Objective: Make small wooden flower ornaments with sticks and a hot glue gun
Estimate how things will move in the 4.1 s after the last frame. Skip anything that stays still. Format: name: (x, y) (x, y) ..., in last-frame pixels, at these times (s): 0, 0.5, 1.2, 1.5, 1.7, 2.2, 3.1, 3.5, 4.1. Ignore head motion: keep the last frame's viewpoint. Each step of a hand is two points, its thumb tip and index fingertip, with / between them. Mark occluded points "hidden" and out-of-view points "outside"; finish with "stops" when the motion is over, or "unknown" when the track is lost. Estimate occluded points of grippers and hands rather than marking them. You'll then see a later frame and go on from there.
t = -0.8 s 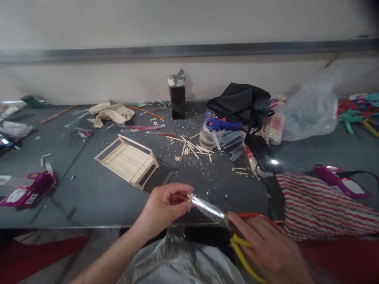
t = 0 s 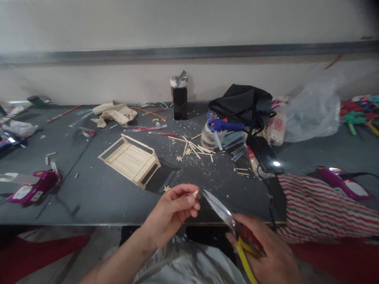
scissors with red and yellow handles: (235, 226) (234, 225) (235, 221) (241, 222) (235, 218) (229, 211) (213, 205) (226, 194) (227, 198)
small wooden flower: (196, 193) (176, 194) (167, 197) stops
small wooden flower: (179, 159) (179, 159) (180, 158) (186, 162) (191, 166) (188, 183) (152, 194) (164, 195) (178, 194)
left hand: (197, 198)/(198, 190) (177, 191)/(175, 199) (179, 164)/(181, 159) (179, 159)/(182, 162) (189, 165)/(190, 170) (186, 184)/(185, 188) (150, 193)/(151, 187) (160, 192)/(165, 187) (167, 194)/(167, 183)
right hand: (235, 232)/(233, 220) (233, 232)/(232, 218) (235, 229)/(234, 216) (238, 230)/(239, 216) (232, 224)/(232, 211) (230, 217)/(227, 203) (221, 210)/(210, 197) (232, 202)/(224, 187) (186, 194)/(182, 195)

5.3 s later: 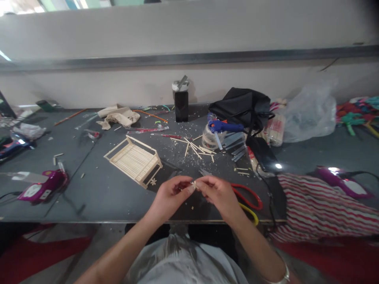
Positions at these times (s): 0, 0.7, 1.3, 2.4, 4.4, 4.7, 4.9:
small wooden flower: (194, 184) (185, 192) (183, 189) hidden hidden hidden hidden
small wooden flower: (153, 181) (153, 181) (157, 191) (172, 183) (160, 180) (168, 184) (168, 190)
left hand: (193, 188)/(193, 181) (185, 194)/(184, 185) (156, 193)/(159, 188) (174, 186)/(172, 173) (164, 179)/(163, 174) (170, 185)/(171, 181) (172, 190)/(172, 183)
right hand: (195, 181)/(193, 186) (182, 201)/(177, 188) (188, 188)/(183, 185) (228, 168)/(225, 177) unknown

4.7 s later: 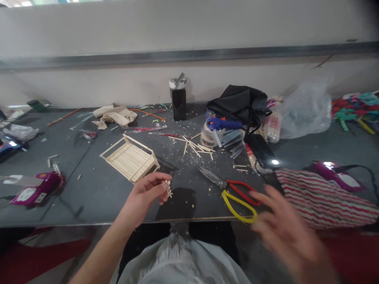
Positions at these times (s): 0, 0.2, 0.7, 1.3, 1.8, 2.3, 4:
small wooden flower: (169, 193) (169, 193) (169, 193) (169, 192) (169, 192) (153, 192) (143, 203)
small wooden flower: (168, 184) (169, 190) (154, 192) (151, 194) (148, 195) (145, 197) hidden
left hand: (170, 184)/(171, 180) (172, 189)/(172, 182) (151, 191)/(151, 189) (171, 195)/(174, 189) (168, 193)/(169, 190) (148, 185)/(152, 187) (147, 203)/(146, 201)
right hand: (259, 224)/(269, 189) (167, 203)/(167, 172) (199, 170)/(196, 175) (178, 190)/(174, 191) unknown

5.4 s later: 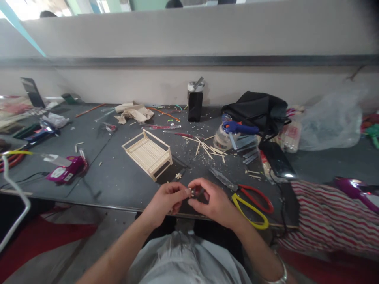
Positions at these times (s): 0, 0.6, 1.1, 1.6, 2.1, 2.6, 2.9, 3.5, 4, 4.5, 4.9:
small wooden flower: (192, 192) (177, 188) (168, 190) (145, 198) (149, 200) (177, 191) (174, 192) (182, 186) stops
small wooden flower: (178, 176) (178, 176) (178, 176) (175, 178) (174, 183) (189, 173) (188, 175) (175, 164) (165, 161) (183, 172) (187, 172)
small wooden flower: hidden (163, 208) (165, 203) (144, 212) (149, 213) (158, 201) (163, 194) (172, 182) (169, 184) stops
small wooden flower: hidden hidden hidden (168, 185) (181, 186) hidden hidden hidden (175, 181) stops
left hand: (191, 191)/(186, 200) (176, 187)/(172, 194) (169, 183)/(172, 182) (154, 186)/(154, 192) (159, 188)/(160, 189) (189, 172)/(188, 176) (187, 171)/(185, 177) (177, 180)/(181, 181) (153, 178)/(151, 172) (167, 185)/(169, 179) (174, 185)/(168, 176)
right hand: (192, 200)/(189, 188) (271, 237)/(277, 259) unknown

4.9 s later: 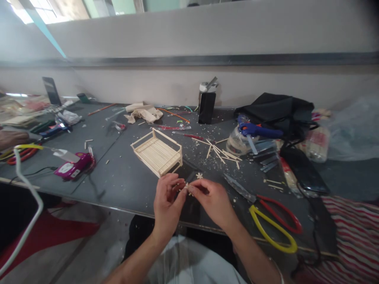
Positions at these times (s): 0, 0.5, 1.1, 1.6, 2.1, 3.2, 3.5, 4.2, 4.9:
small wooden flower: (187, 187) (192, 185) (197, 183) (191, 197) (193, 196) (185, 204) (193, 210) (186, 209) (192, 215)
left hand: (183, 189)/(177, 179) (127, 157)/(123, 155) (140, 149)/(140, 147) (178, 204)/(182, 195) (193, 203)/(192, 201) (182, 201)/(180, 209) (189, 207)/(186, 217) (189, 211)/(187, 213) (194, 214)/(189, 220)
right hand: (190, 186)/(187, 189) (195, 182)/(193, 187) (200, 179)/(199, 185) (196, 192)/(193, 199) (201, 205)/(197, 203) unknown

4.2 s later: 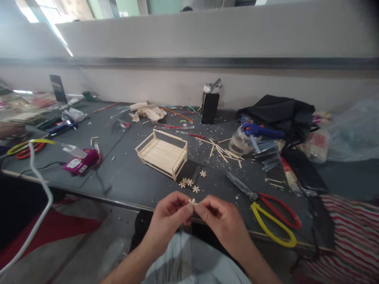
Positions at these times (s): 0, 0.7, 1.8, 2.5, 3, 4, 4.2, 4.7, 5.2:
miniature wooden stick bed: (162, 155) (162, 155) (162, 154) (167, 145) (179, 151) stops
small wooden flower: (192, 203) (198, 208) (208, 185) (203, 181) (183, 168) (174, 165) (174, 165) (178, 163) (179, 164)
left hand: (195, 204)/(193, 207) (199, 207)/(194, 213) (152, 138)/(155, 128) (148, 148)/(147, 148) (166, 166)/(166, 166) (173, 168)/(171, 163) stops
right hand: (195, 204)/(196, 215) (207, 203)/(207, 212) (210, 187)/(209, 192) (204, 183)/(200, 187) (184, 170)/(181, 172) (176, 167)/(174, 172) (176, 165)/(175, 172) (185, 167)/(181, 168) (183, 169)/(180, 166)

